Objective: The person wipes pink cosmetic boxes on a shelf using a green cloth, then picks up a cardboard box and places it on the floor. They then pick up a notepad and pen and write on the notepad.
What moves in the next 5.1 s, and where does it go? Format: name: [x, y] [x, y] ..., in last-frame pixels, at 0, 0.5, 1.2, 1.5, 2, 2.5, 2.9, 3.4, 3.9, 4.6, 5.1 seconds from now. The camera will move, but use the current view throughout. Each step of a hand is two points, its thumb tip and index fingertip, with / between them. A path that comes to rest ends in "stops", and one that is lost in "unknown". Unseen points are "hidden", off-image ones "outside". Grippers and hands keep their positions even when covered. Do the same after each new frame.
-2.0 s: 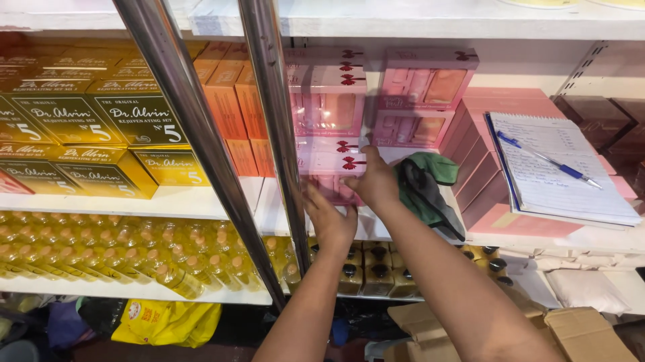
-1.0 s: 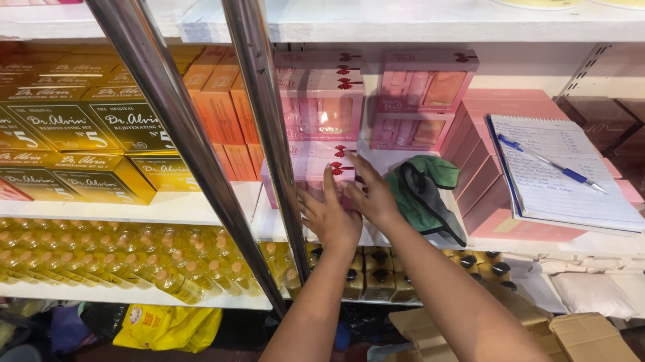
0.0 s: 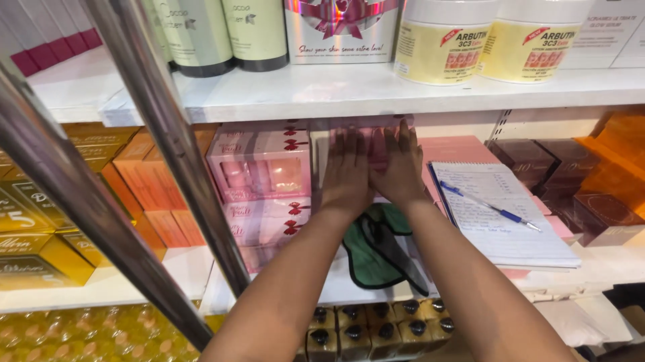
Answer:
pink cosmetic box with red bow: [373, 149] [371, 130] [367, 131] [361, 140] [335, 163] [321, 209] [297, 226] [295, 239] [305, 272] [273, 284] [256, 259]
green cloth with black trim: [381, 247] [381, 247] [381, 247] [381, 247] [381, 247] [381, 247] [367, 257] [353, 303] [310, 247] [290, 256] [355, 236]
left hand: [368, 177]/[359, 133] [367, 149]/[359, 105] [354, 134]/[354, 116] [344, 141]/[347, 122] [320, 178]/[310, 133] [313, 221]/[279, 191] [292, 244]/[258, 235] [288, 256]/[258, 241] [310, 300]/[285, 275] [279, 305]/[254, 279] [260, 277]/[235, 248]
right hand: [367, 167]/[386, 127] [365, 136]/[382, 96] [379, 125]/[378, 102] [376, 137]/[370, 121] [358, 175]/[348, 136] [350, 212]/[364, 138] [352, 239]/[369, 193] [345, 295]/[363, 266] [321, 285]/[334, 228] [287, 276]/[311, 231] [339, 245]/[395, 229]

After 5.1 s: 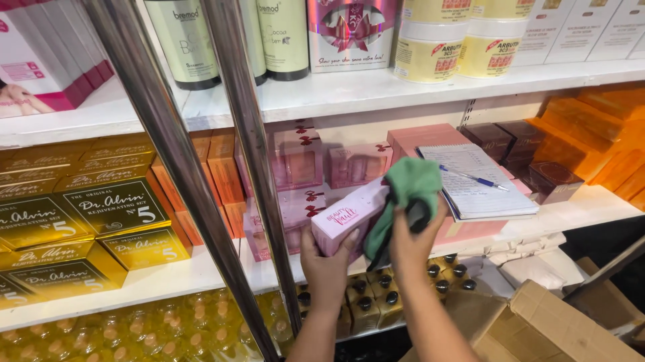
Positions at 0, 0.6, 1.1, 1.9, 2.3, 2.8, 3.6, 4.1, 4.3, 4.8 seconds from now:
pink cosmetic box with red bow: [353, 219] [346, 217] [372, 211] [373, 210] [359, 199] [366, 206] [383, 209] [339, 213] [331, 210] [334, 187]
green cloth with black trim: [406, 201] [407, 215] [440, 213] [442, 232] [411, 248] [428, 228] [481, 168] [386, 255] [378, 206] [342, 193]
left hand: [354, 232]/[328, 218] [332, 229]/[311, 219] [354, 238]/[334, 233] [364, 231]/[331, 233] [351, 229]/[328, 222] [329, 234]/[358, 235] [334, 235]/[354, 235] [308, 235]/[302, 228] [303, 235]/[288, 226] [315, 202]/[277, 175]
right hand: [399, 207]/[434, 192] [400, 196]/[404, 189] [448, 194]/[432, 188] [424, 215]/[449, 210] [384, 247]/[408, 230] [394, 179]/[362, 174] [429, 157]/[405, 148] [376, 201]/[354, 206] [373, 189]/[366, 188] [385, 147]/[368, 148]

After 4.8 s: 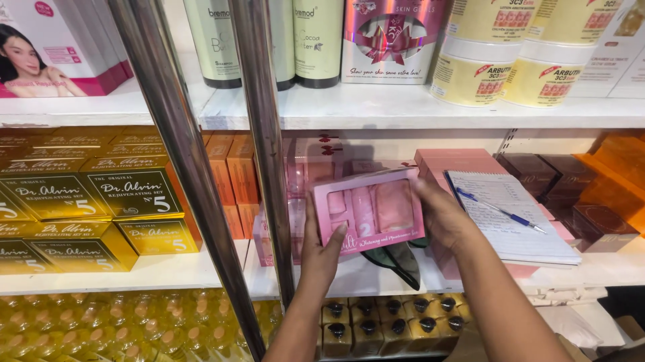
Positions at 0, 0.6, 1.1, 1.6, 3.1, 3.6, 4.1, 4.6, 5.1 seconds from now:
pink cosmetic box with red bow: [369, 213] [314, 172] [302, 176] [303, 176] [311, 203] stops
pink cosmetic box with red bow: [383, 168] [383, 168] [383, 168] [383, 168] [383, 168] [386, 179] [391, 188] [404, 216] [476, 256]
green cloth with black trim: [396, 258] [396, 258] [396, 258] [396, 258] [419, 226] [411, 219] [409, 220] [428, 242] [449, 297]
left hand: [346, 225]/[309, 191] [342, 244]/[306, 218] [326, 245]/[309, 216] [327, 246]/[312, 217] [383, 208]/[376, 180] [369, 185]/[369, 172] [365, 189]/[360, 177] [386, 225]/[379, 207] [431, 240]/[414, 212]
right hand: [428, 175]/[408, 172] [331, 177]/[345, 148] [315, 179]/[338, 144] [314, 182]/[332, 152] [388, 252]/[399, 220] [388, 252]/[394, 215] [387, 249]/[414, 215] [390, 257]/[404, 231] [414, 293]/[418, 260]

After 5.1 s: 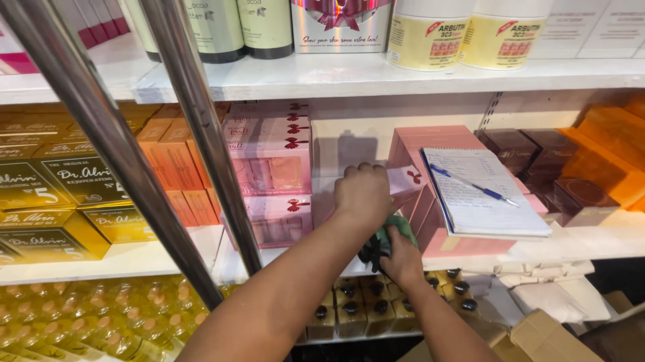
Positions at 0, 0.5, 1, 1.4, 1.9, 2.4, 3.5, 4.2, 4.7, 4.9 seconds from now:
pink cosmetic box with red bow: [383, 189] [396, 173] [390, 185] [390, 189] [380, 207] [369, 235] [348, 204] [351, 198] [361, 176] [342, 187]
green cloth with black trim: [387, 241] [434, 248] [444, 160] [418, 144] [415, 160] [435, 164] [362, 213] [444, 215] [401, 232] [436, 202]
left hand: [389, 201]/[374, 175] [411, 187]/[382, 170] [386, 186]/[369, 169] [385, 203]/[363, 164] [372, 222]/[351, 183] [350, 217]/[335, 186] [324, 229]/[322, 217] [313, 234]/[327, 224] [341, 230]/[333, 208] [329, 238]/[323, 211]
right hand: [384, 257]/[388, 225] [439, 234]/[444, 216] [457, 161]/[483, 133] [414, 150]/[440, 115] [408, 170]/[443, 135] [433, 178]/[446, 133] [339, 249]/[377, 211] [443, 215]/[433, 195] [370, 235]/[405, 208] [412, 190]/[441, 163]

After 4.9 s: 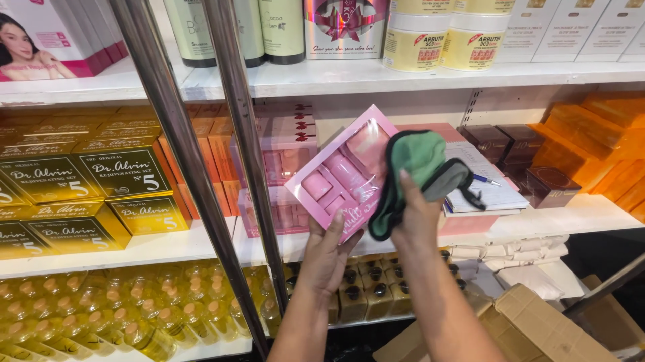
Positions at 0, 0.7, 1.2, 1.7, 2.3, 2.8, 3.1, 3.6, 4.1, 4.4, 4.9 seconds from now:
pink cosmetic box with red bow: [346, 173] [368, 174] [367, 186] [343, 179] [344, 200] [360, 208] [347, 198] [344, 185] [327, 182] [333, 189] [353, 166]
green cloth with black trim: [421, 179] [383, 238] [409, 138] [376, 194] [424, 154] [372, 157] [342, 147] [419, 143] [384, 217] [392, 205] [362, 203]
left hand: [337, 214]/[329, 196] [325, 200]/[337, 208] [314, 208]/[332, 217] [311, 213]/[336, 221] [290, 211]/[300, 209] [344, 219]/[312, 192] [326, 214]/[300, 195] [299, 209]/[290, 193] [297, 211]/[278, 201] [308, 219]/[281, 206] [317, 194]/[300, 193]
right hand: [402, 173]/[424, 153] [385, 204]/[367, 206] [403, 167]/[385, 165] [363, 197]/[346, 202] [435, 135]/[399, 115] [386, 169]/[369, 146] [364, 160]/[354, 120] [424, 140]/[401, 135] [386, 190]/[384, 177] [390, 177]/[411, 163] [384, 151]/[393, 134]

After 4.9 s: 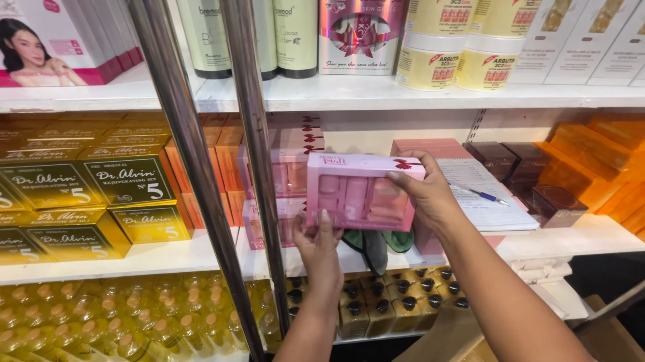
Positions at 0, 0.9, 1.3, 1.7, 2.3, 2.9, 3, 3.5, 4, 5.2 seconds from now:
pink cosmetic box with red bow: [363, 193] [283, 181] [279, 186] [273, 189] stops
open brown cardboard box: [479, 340] [479, 340] [479, 340] [479, 340] [479, 340] [479, 340] [479, 340] [479, 340] [479, 340] outside
left hand: [322, 216]/[303, 213] [333, 234]/[288, 204] [329, 237]/[289, 207] [143, 211]/[124, 195] [205, 185]/[243, 193] [253, 199]/[271, 208] [250, 197]/[266, 204] [244, 196]/[262, 206] [156, 196]/[168, 182] outside
right hand: [394, 173]/[404, 155] [295, 176]/[313, 146] [305, 190]/[316, 153] [304, 178]/[319, 150] [320, 177]/[317, 179] [321, 176]/[324, 186] [323, 176]/[323, 187] [327, 176]/[336, 183] [347, 188]/[353, 185] [505, 357]/[532, 337]

